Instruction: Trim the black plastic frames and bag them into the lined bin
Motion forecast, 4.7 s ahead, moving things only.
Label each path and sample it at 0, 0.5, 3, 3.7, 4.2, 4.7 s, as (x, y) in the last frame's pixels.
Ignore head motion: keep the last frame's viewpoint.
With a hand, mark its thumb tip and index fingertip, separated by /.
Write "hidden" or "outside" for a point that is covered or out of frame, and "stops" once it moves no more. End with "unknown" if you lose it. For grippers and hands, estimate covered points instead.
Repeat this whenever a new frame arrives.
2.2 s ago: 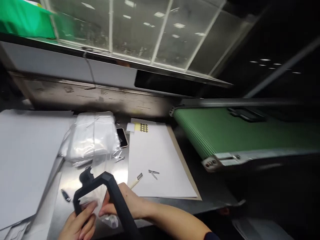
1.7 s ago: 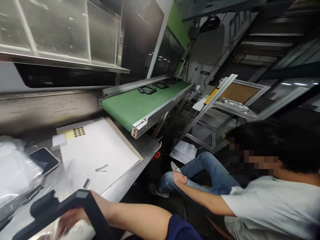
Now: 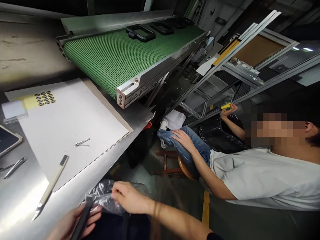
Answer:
black plastic frame: (102, 220) (100, 223) outside outside outside outside
clear plastic bag: (113, 199) (97, 213) outside outside outside outside
left hand: (93, 203)/(95, 203) (88, 225)/outside outside unknown

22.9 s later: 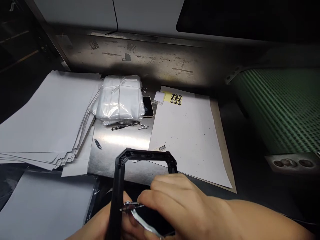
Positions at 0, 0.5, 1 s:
metal nail clipper: (138, 213) (141, 219) (185, 161)
right hand: (142, 220)/(144, 209) (139, 228)/(148, 222) (184, 166)/(173, 160)

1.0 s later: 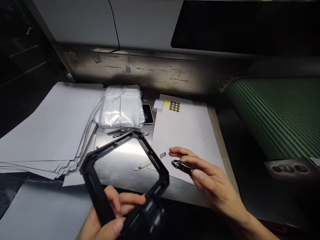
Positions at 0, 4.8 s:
metal nail clipper: (183, 167) (145, 186)
right hand: (183, 172)/(172, 167) (146, 193)/(151, 196)

